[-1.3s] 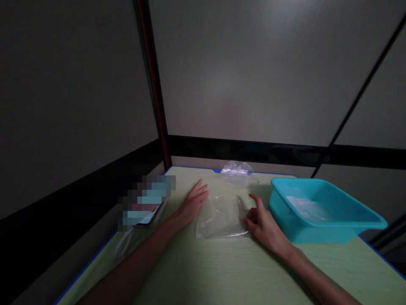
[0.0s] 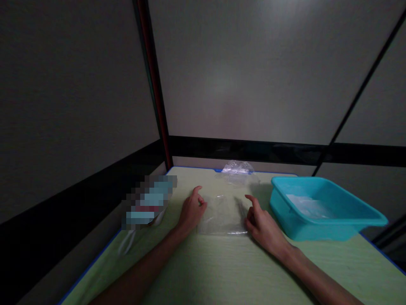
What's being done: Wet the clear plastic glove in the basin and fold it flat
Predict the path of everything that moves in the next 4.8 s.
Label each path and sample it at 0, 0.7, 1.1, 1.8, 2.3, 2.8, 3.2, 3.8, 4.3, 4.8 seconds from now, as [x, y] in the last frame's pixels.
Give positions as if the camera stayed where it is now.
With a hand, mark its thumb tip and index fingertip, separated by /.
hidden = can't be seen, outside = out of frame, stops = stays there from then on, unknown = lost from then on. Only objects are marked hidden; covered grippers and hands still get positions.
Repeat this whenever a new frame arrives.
left hand: [202, 204]/[203, 188] [229, 233]/[238, 217] [220, 225]/[222, 203] [197, 227]/[195, 211] [197, 227]/[190, 206] [199, 229]/[192, 207] [198, 232]/[193, 209] [198, 233]/[194, 209] [198, 234]/[195, 211] [211, 255]/[215, 223]
right hand: [250, 222]/[245, 197] [250, 217]/[251, 211] [248, 224]/[250, 211] [251, 223]/[254, 212] [249, 227]/[253, 212] [250, 229]/[254, 213] [252, 231]/[253, 213] [252, 238]/[251, 216] [252, 232]/[248, 217] [242, 287]/[229, 233]

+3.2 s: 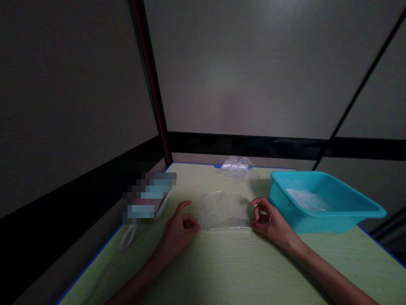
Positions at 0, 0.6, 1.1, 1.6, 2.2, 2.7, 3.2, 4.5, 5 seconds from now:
left hand: [198, 226]/[193, 204] [198, 227]/[194, 204] [198, 228]/[195, 206] [211, 248]/[215, 217] [210, 245]/[210, 217] [221, 215]/[219, 198] [223, 217]/[225, 202] [222, 222]/[226, 199] [231, 251]/[239, 219]
right hand: [251, 224]/[253, 207] [252, 231]/[250, 210] [251, 226]/[248, 211] [241, 277]/[229, 227] [243, 286]/[230, 231] [229, 217]/[230, 199] [226, 219]/[232, 201] [236, 215]/[235, 197] [239, 226]/[235, 205]

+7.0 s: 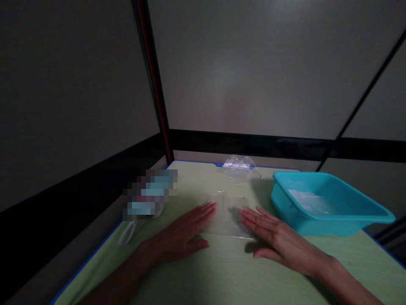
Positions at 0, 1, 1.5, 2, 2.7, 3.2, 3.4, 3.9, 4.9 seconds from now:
clear plastic glove: [225, 216] [225, 216] [225, 216] [225, 213] [225, 212] [227, 208] [229, 209] [233, 227] [231, 249]
left hand: [209, 248]/[216, 212] [205, 244]/[216, 224] [204, 243]/[216, 224] [205, 242]/[216, 224] [204, 242]/[216, 222] [202, 220]/[210, 220] [205, 220]/[213, 219] [209, 224]/[205, 231] [200, 207]/[199, 201]
right hand: [255, 256]/[239, 221] [253, 240]/[252, 245] [255, 237]/[256, 245] [254, 236]/[248, 236] [249, 230]/[246, 234] [252, 224]/[246, 224] [255, 221]/[252, 224] [259, 214]/[259, 222] [255, 213]/[254, 210]

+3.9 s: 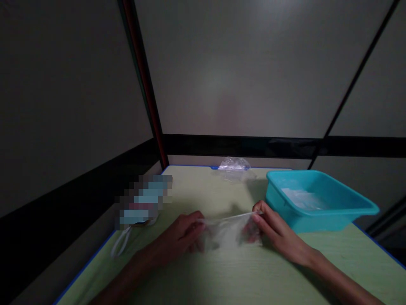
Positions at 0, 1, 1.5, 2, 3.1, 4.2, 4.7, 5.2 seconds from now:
clear plastic glove: [230, 230] [229, 252] [229, 251] [220, 237] [213, 229] [219, 224] stops
left hand: [206, 227]/[202, 235] [197, 211]/[196, 205] [200, 217]/[203, 201] [206, 200]/[208, 184] [191, 191]/[194, 189] [206, 203]/[207, 192] [237, 228]/[226, 202] [222, 232]/[212, 202]
right hand: [255, 214]/[255, 222] [251, 214]/[250, 211] [252, 216]/[248, 221] [251, 219]/[247, 222] [246, 244]/[235, 242] [225, 214]/[224, 197] stops

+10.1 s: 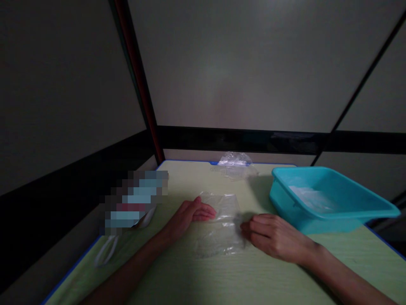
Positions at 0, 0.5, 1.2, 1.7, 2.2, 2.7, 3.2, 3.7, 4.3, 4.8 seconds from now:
clear plastic glove: [220, 225] [218, 219] [218, 217] [218, 207] stops
left hand: [205, 197]/[215, 213] [204, 196]/[214, 212] [196, 193]/[202, 211] [196, 193]/[197, 205] [195, 200]/[192, 200] [195, 201]/[192, 200] [188, 198]/[186, 200] [243, 218]/[233, 197] [220, 218]/[211, 197] [194, 201]/[196, 192]
right hand: [249, 240]/[246, 241] [247, 231]/[235, 227] [241, 209]/[240, 217] [237, 202]/[235, 200] [239, 204]/[236, 198] [229, 205]/[227, 191] [221, 213]/[226, 193] [227, 215]/[223, 196] unknown

